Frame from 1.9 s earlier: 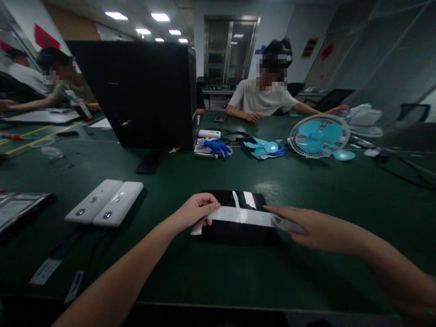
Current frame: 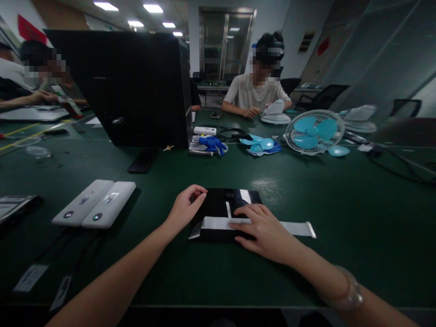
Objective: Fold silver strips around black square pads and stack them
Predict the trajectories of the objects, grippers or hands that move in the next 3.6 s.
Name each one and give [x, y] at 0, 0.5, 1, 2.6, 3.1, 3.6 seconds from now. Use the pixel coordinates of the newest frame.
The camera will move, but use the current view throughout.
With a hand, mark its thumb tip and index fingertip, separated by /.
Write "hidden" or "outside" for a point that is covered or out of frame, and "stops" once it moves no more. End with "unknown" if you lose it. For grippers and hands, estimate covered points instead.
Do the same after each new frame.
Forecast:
black square pad: [230, 214] [227, 214] [230, 211] hidden [379, 190] [379, 190]
silver ribbon strip: [252, 226] [250, 226] [250, 222] hidden hidden [317, 182]
right hand: [239, 237]/[229, 226] [243, 246]/[229, 212] [245, 240]/[230, 204] unknown

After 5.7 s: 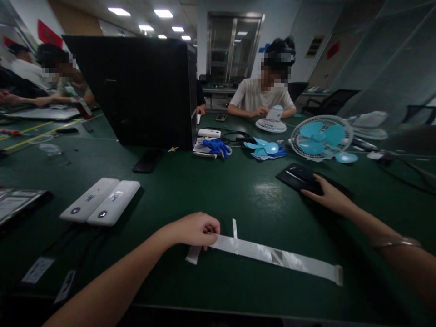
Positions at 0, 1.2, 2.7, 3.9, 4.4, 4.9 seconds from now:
black square pad: hidden [227, 211] [226, 212] [227, 212] [265, 193] [348, 190]
silver ribbon strip: [262, 253] [244, 227] [249, 225] [247, 224] [273, 205] [360, 205]
left hand: [218, 240]/[218, 243] [221, 221]/[215, 226] [218, 216]/[208, 214] [197, 186]/[193, 198] stops

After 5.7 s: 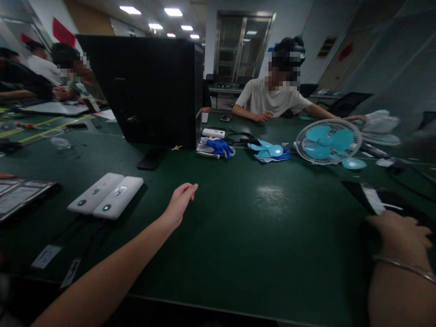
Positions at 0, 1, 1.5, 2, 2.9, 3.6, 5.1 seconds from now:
black square pad: [387, 204] [372, 199] [374, 199] [376, 209] [305, 190] [237, 205] [236, 205]
silver ribbon strip: [379, 207] [253, 218] [230, 265] [238, 265] [247, 272] [252, 250] [247, 216]
left hand: [196, 185]/[193, 195] [210, 197]/[214, 195] [213, 206]/[214, 203] [213, 204]/[214, 202] [218, 228]/[217, 218] [220, 217]/[214, 218] [214, 208]/[214, 205]
right hand: [367, 211]/[385, 214] [282, 208]/[271, 198] [348, 199]/[368, 203] [333, 198]/[349, 197] [290, 194]/[298, 182] [253, 204]/[241, 192] [256, 220]/[236, 211]

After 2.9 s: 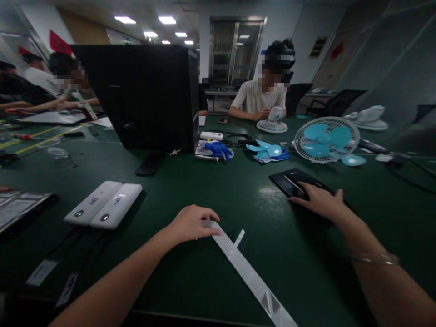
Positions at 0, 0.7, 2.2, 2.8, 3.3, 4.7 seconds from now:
black square pad: [307, 190] [238, 209] stops
silver ribbon strip: [252, 280] [257, 256] [249, 219] [253, 221] [261, 221] [254, 220]
left hand: [220, 233]/[219, 223] [221, 222]/[215, 223] [215, 213]/[215, 210] [216, 215]/[215, 211] [217, 215]/[214, 207] [205, 198]/[207, 196]
right hand: [292, 194]/[299, 182] [254, 207]/[242, 195] [259, 223]/[238, 215] [261, 226]/[243, 219] [292, 216]/[284, 210] [250, 236]/[240, 208]

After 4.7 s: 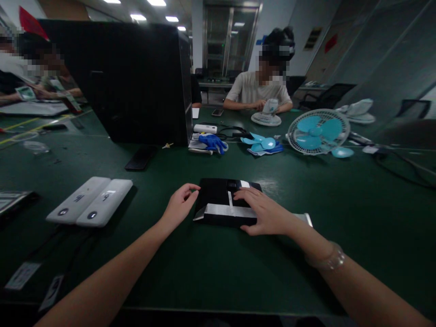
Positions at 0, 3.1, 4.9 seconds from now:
black square pad: [230, 201] [390, 198] hidden
silver ribbon strip: [248, 213] [351, 205] [249, 232]
left hand: [198, 192]/[200, 190] [200, 192]/[204, 191] [217, 229]/[220, 225]
right hand: [244, 228]/[234, 201] [335, 183]/[335, 187] unknown

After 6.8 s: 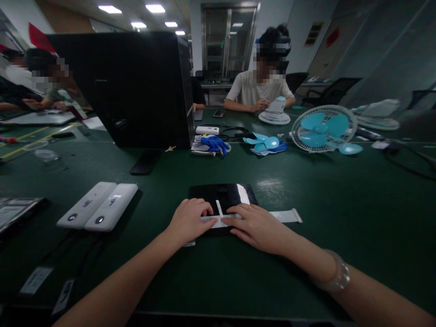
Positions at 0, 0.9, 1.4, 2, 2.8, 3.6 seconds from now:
black square pad: [222, 206] [222, 206] [221, 208] [221, 208] [276, 179] [380, 187]
silver ribbon strip: [240, 219] [241, 219] [241, 219] [240, 220] [282, 190] [375, 191]
left hand: [218, 219]/[211, 217] [208, 199]/[209, 200] [193, 186]/[193, 186] stops
right hand: [233, 231]/[220, 220] [234, 233]/[219, 218] [233, 239]/[220, 211] [235, 237]/[221, 203] [277, 191]/[280, 173] [366, 197]/[378, 196]

